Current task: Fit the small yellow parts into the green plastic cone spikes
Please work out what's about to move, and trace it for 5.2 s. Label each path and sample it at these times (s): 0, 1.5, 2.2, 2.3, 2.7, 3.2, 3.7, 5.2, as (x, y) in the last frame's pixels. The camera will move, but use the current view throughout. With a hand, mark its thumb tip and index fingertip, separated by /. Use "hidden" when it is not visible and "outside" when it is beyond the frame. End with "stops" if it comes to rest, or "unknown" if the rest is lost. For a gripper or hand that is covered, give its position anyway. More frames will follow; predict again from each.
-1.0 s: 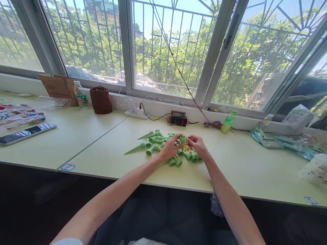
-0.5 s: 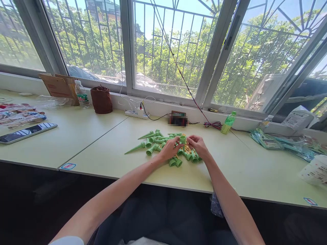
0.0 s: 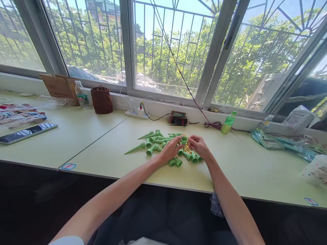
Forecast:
left hand: (183, 145)/(185, 137) (181, 144)/(178, 148) (181, 142)/(179, 149) (179, 141)/(178, 148) (182, 144)/(182, 144) (184, 145)/(188, 140) (182, 140)/(176, 148) (180, 136)/(181, 147)
right hand: (189, 139)/(189, 142) (189, 140)/(189, 142) (188, 140)/(189, 143) (187, 141)/(187, 144) (184, 143)/(185, 146) (185, 141)/(185, 142) (186, 138)/(186, 141) (187, 137)/(187, 140)

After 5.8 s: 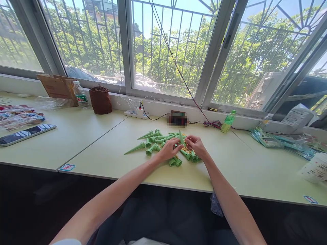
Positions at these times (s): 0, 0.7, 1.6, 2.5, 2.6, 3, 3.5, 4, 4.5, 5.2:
left hand: (184, 145)/(182, 147) (181, 139)/(181, 138) (184, 142)/(180, 150) (184, 145)/(182, 144) (184, 145)/(183, 142) (183, 144)/(185, 141) (181, 140)/(179, 139) (181, 135)/(182, 149) (184, 143)/(180, 148) (182, 145)/(186, 141)

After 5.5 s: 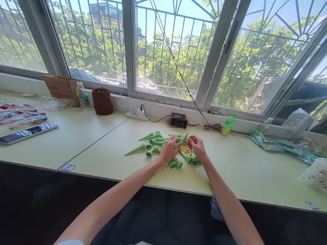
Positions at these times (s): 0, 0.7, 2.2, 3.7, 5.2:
green plastic cone spike: (184, 140) (183, 143) (181, 146) (180, 140) (180, 139)
left hand: (182, 143)/(182, 142) (182, 138)/(181, 149) (183, 141)/(177, 145) (176, 135)/(177, 146) (182, 144)/(180, 146)
right hand: (188, 137)/(189, 140) (185, 141)/(185, 141) (183, 142)/(183, 145) stops

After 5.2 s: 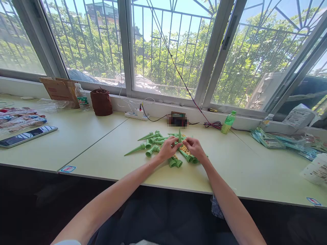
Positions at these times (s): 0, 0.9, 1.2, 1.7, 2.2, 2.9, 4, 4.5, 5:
green plastic cone spike: (180, 137) (181, 139) (182, 140) (182, 142) (181, 146) (181, 138) (181, 140) (182, 143) (182, 140)
left hand: (181, 143)/(180, 145) (181, 143)/(182, 140) (180, 143)/(183, 139) (180, 138)/(178, 148) (181, 140)/(175, 149) (183, 142)/(180, 146) (180, 137)/(183, 147) (184, 143)/(180, 146) (183, 146)/(184, 141)

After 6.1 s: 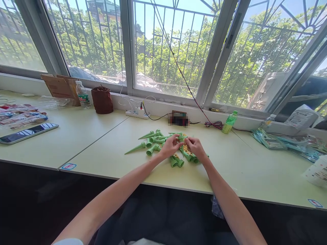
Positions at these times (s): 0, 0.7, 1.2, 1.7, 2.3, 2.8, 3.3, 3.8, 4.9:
green plastic cone spike: (181, 139) (180, 147) (180, 146) (180, 147) (178, 146) (178, 152) stops
left hand: (184, 143)/(182, 137) (184, 141)/(185, 136) (184, 141)/(184, 138) (184, 140)/(185, 137) (180, 137)/(180, 135) (180, 143)/(181, 140) (178, 143)/(178, 140) (178, 144)/(177, 141) (176, 138)/(175, 141)
right hand: (185, 139)/(187, 145) (184, 139)/(185, 147) (183, 140)/(184, 148) (183, 140)/(185, 148) (188, 136)/(190, 144) (187, 140)/(187, 142) (185, 144)/(185, 145) (184, 146)/(182, 147) (184, 147)/(184, 147)

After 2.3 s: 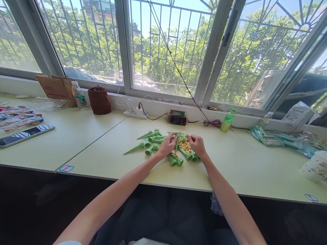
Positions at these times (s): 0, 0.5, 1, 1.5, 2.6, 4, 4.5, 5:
left hand: (179, 137)/(179, 134) (179, 142)/(180, 139) (177, 142)/(177, 139) (177, 143)/(176, 141) (175, 138)/(174, 140) (181, 143)/(182, 144) (177, 139)/(177, 143) (176, 142)/(175, 142)
right hand: (187, 135)/(189, 144) (186, 139)/(186, 142) (184, 143)/(184, 145) (183, 146)/(181, 146) (183, 146)/(183, 146) (183, 139)/(182, 141) stops

